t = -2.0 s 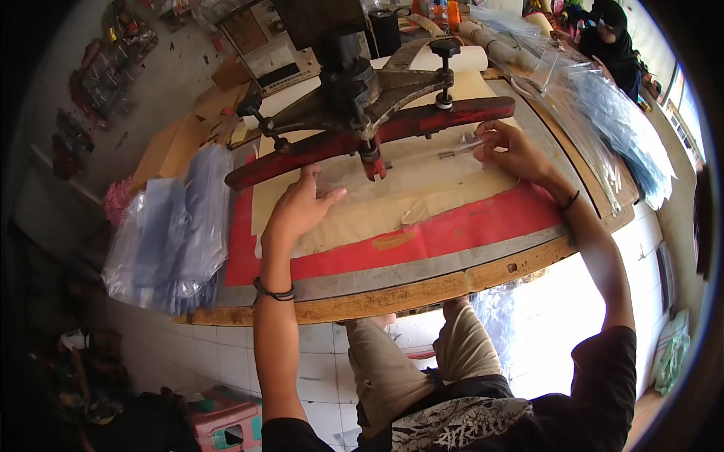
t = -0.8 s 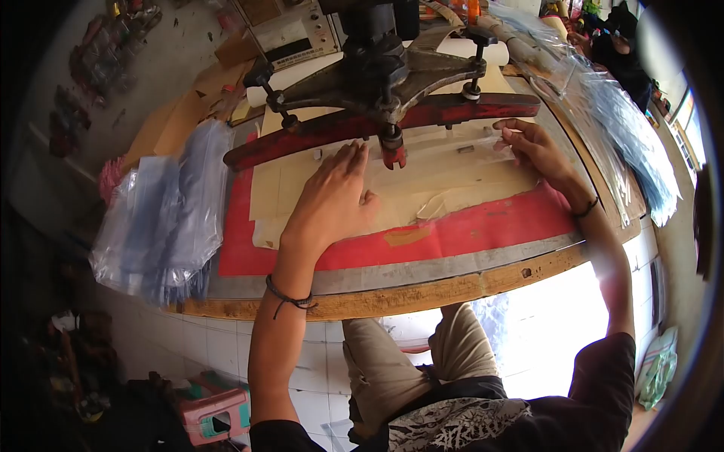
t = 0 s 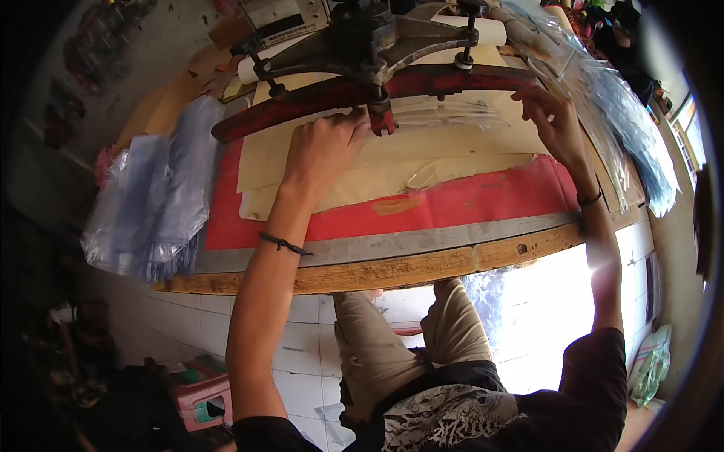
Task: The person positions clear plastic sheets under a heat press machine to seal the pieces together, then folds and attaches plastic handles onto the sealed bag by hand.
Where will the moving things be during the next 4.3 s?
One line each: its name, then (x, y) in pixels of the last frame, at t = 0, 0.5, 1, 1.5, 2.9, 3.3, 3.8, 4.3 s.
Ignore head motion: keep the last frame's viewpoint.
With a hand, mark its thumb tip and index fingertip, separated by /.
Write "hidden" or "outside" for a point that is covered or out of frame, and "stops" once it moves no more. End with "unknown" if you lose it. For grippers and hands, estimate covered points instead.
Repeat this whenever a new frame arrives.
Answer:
clear plastic bag sheet: (430, 115) (416, 110) (412, 109) (404, 114) (405, 110) (404, 107) (365, 114) (359, 113)
left hand: (357, 129)/(355, 120) (353, 120)/(357, 112) (350, 130)/(353, 121) (330, 132)/(331, 120) (342, 136)/(338, 109) (350, 132)/(339, 107) (326, 120)/(325, 116) (312, 106)/(313, 105)
right hand: (524, 103)/(515, 98) (481, 111)/(467, 96) (479, 117)/(468, 105) (478, 116)/(467, 104) (474, 119)/(457, 101) (473, 121)/(456, 99) (460, 126)/(456, 99) (460, 122)/(455, 98)

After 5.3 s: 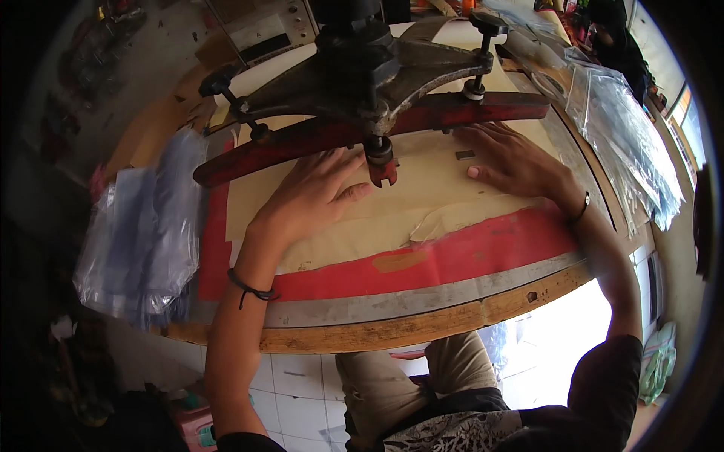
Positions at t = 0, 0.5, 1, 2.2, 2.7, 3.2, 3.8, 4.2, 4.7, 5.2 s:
clear plastic bag sheet: (409, 140) (416, 139) (422, 140) (362, 147) (360, 148) (406, 139) (410, 138) (411, 138) (412, 138) (364, 148)
left hand: (362, 188)/(360, 165) (369, 193)/(351, 156) (362, 184)/(352, 159) (315, 185)/(305, 150) (320, 194)/(312, 151) (337, 201)/(307, 148) (350, 197)/(334, 152) (350, 201)/(328, 148) (349, 198)/(324, 149) (324, 205)/(296, 153)
right hand: (471, 171)/(462, 130) (485, 180)/(479, 128) (486, 180)/(478, 126) unknown

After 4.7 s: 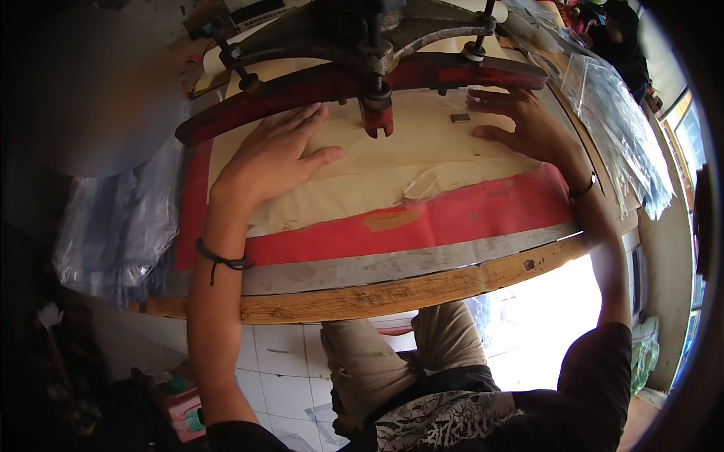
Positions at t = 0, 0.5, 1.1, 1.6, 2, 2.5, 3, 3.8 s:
clear plastic bag sheet: (407, 97) (357, 105) (353, 110) (354, 111) (407, 100) (413, 99) (354, 109) (352, 110)
left hand: (339, 155)/(314, 106) (313, 161)/(284, 110) (334, 183)/(304, 122) (340, 196)/(302, 126) (352, 179)/(315, 117) (391, 165)/(375, 124) (375, 170)/(322, 118) (345, 174)/(298, 122)

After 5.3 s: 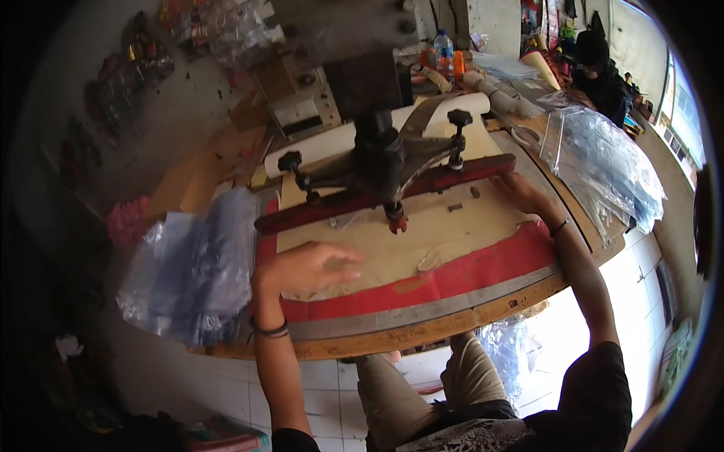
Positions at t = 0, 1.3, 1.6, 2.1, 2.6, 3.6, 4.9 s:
clear plastic bag sheet: hidden (431, 137) (437, 125) (425, 133) (413, 155) (380, 212) (410, 203)
left hand: (357, 277)/(360, 259) (334, 136)/(336, 125) (336, 123)/(338, 108) (326, 159)/(330, 144) (294, 233)/(293, 236) (380, 265)/(353, 217) (384, 246)/(357, 219)
right hand: (494, 185)/(485, 170) (444, 157)/(444, 156) (451, 138)/(434, 141) (440, 144)/(442, 141) (508, 142)/(504, 136) (462, 230)/(458, 198) (450, 223)/(450, 201)

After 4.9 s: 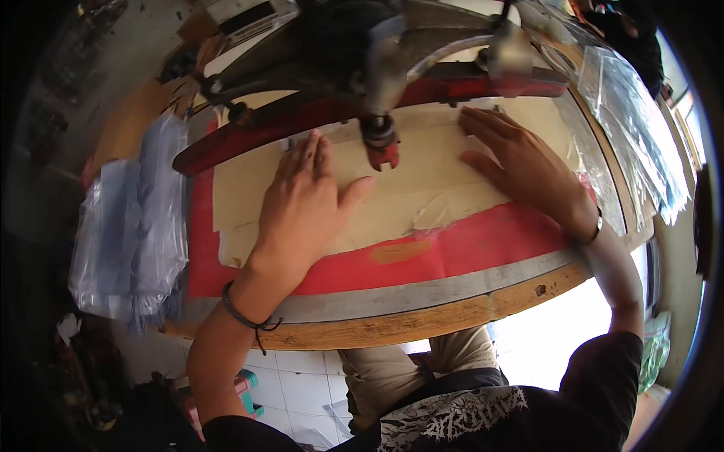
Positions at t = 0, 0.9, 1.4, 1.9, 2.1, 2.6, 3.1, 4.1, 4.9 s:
clear plastic bag sheet: (405, 115) (315, 139) (412, 112) (447, 103) (434, 105) (331, 128) (318, 140) (405, 291) (405, 291)
left hand: (361, 183)/(318, 139) (363, 182)/(321, 138) (377, 180)/(360, 142) (359, 185)/(314, 140) (350, 187)/(308, 141) (348, 188)/(302, 153) (340, 193)/(295, 167) (284, 285)/(278, 265) (283, 270)/(277, 252)
right hand: (469, 155)/(468, 120) (477, 150)/(478, 120) (480, 147)/(487, 123) (489, 152)/(498, 119) (493, 152)/(499, 124) (493, 153)/(496, 118) (496, 140)/(498, 121) (546, 257)/(544, 236) (551, 243)/(545, 230)

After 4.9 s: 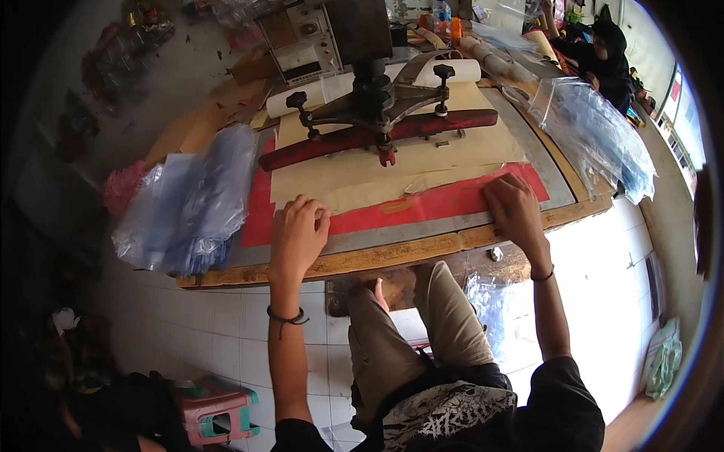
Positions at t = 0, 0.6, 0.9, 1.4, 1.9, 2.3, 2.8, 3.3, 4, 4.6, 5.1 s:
left hand: (325, 213)/(322, 203) (337, 183)/(335, 155) (333, 181)/(335, 154) (333, 181)/(334, 157) (329, 178)/(333, 155) (333, 203)/(330, 180) (319, 266)/(319, 248) (317, 266)/(320, 247) unknown
right hand: (492, 193)/(489, 189) (467, 151)/(459, 136) (468, 152)/(459, 139) (467, 150)/(460, 141) (466, 146)/(458, 138) (477, 167)/(470, 156) (505, 233)/(504, 217) (504, 235)/(502, 221) (507, 240)/(504, 228) stops

